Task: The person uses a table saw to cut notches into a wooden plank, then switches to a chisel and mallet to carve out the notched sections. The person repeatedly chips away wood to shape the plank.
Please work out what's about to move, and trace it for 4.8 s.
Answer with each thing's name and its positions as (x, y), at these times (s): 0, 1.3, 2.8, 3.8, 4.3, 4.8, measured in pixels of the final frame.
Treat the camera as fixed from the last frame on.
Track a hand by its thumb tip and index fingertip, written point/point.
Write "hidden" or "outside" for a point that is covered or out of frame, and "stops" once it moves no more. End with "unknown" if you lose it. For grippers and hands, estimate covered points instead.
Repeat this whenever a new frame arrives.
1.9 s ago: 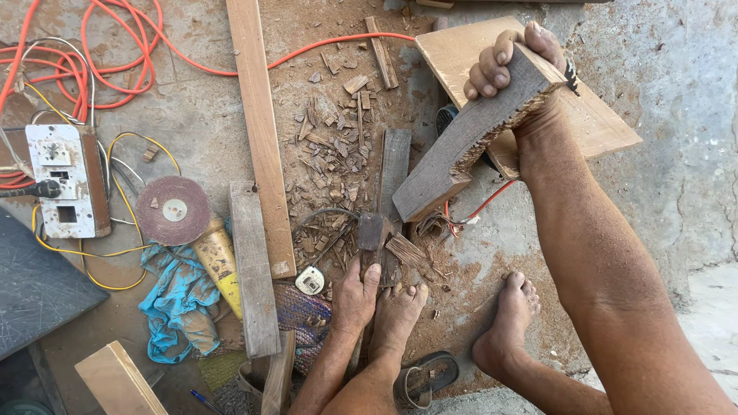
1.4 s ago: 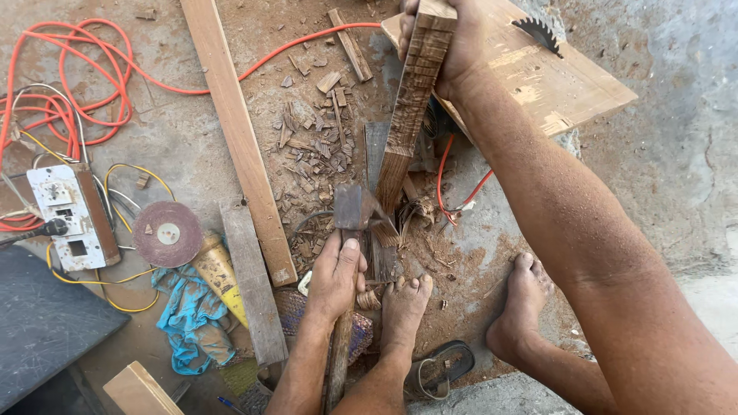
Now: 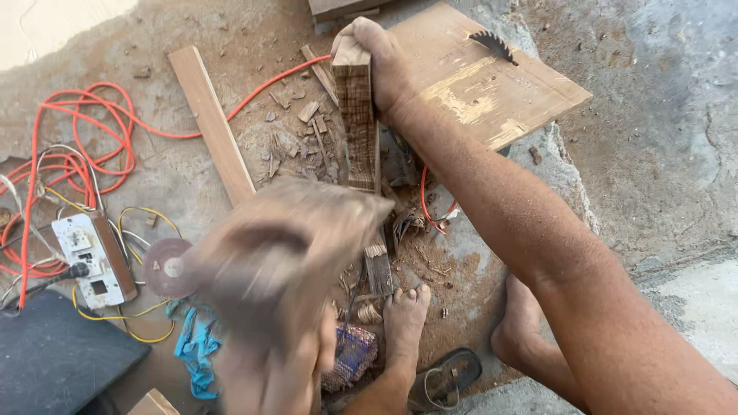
steel adze with wooden handle: (277, 300) (338, 249) (353, 249) (334, 273) (291, 301) (217, 332)
left hand: (320, 274)/(333, 260) (350, 224)/(355, 229) (371, 218)/(374, 224) (351, 259)/(359, 259) (335, 287)/(338, 258) (317, 295)/(322, 268)
right hand: (361, 16)/(339, 43) (352, 30)/(332, 51) (353, 27)/(332, 50) (357, 24)/(334, 48) (355, 31)/(331, 55) (353, 37)/(332, 63)

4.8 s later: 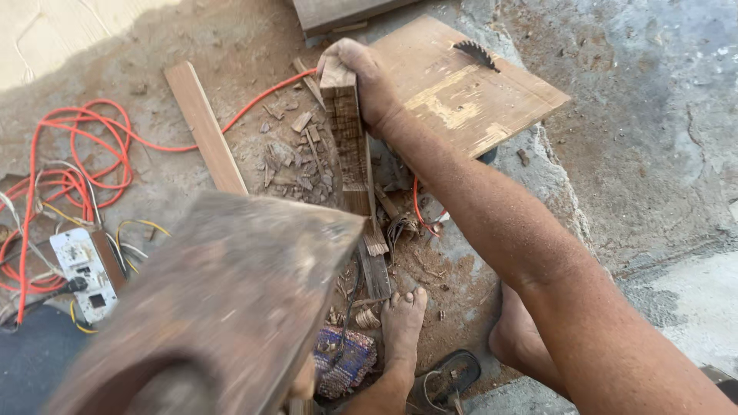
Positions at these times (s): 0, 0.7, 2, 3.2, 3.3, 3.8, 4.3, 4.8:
notched wooden block: (349, 141) (341, 132) (408, 147) (358, 123) (363, 142) (364, 122) (357, 125) (356, 139)
steel adze with wooden handle: (213, 334) (346, 270) (347, 291) (361, 267) (360, 290) (356, 272) (342, 274) (295, 310)
left hand: (312, 297)/(318, 270) (357, 242)/(358, 246) (346, 270)/(360, 268) (369, 246)/(372, 254) (368, 245)/(372, 248) (365, 233)/(371, 238) (354, 254)/(361, 265) (348, 261)/(356, 262)
right hand: (346, 41)/(326, 67) (339, 38)/(317, 66) (426, 55)/(408, 95) (359, 29)/(335, 55) (365, 21)/(342, 47) (366, 27)/(341, 52) (359, 29)/(335, 56) (359, 37)/(335, 64)

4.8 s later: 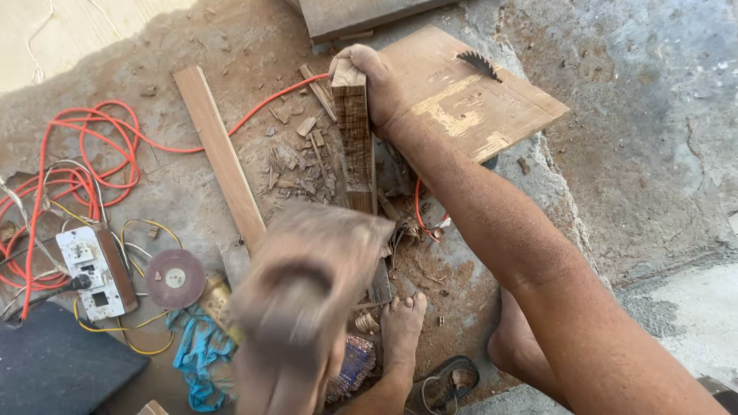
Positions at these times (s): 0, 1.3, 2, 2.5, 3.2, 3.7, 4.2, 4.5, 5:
notched wooden block: (355, 144) (361, 124) (360, 137) (356, 134) (353, 140) (356, 136) (344, 143) (356, 148) (366, 130)
steel adze with wooden handle: (294, 311) (357, 272) (349, 277) (359, 270) (338, 282) (354, 267) (354, 283) (242, 342) (299, 299)
left hand: (346, 263)/(355, 265) (366, 237)/(371, 248) (356, 245)/(363, 249) (364, 241)/(371, 242) (347, 262)/(358, 256) (355, 241)/(362, 245) (365, 241)/(370, 246) (345, 265)/(353, 264) (340, 279)/(353, 280)
right hand: (358, 47)/(335, 73) (358, 31)/(334, 58) (358, 37)/(336, 61) (348, 45)/(328, 66) (355, 44)/(331, 72) (347, 47)/(323, 70) (346, 50)/(325, 72) (351, 55)/(329, 78) (352, 54)/(332, 69)

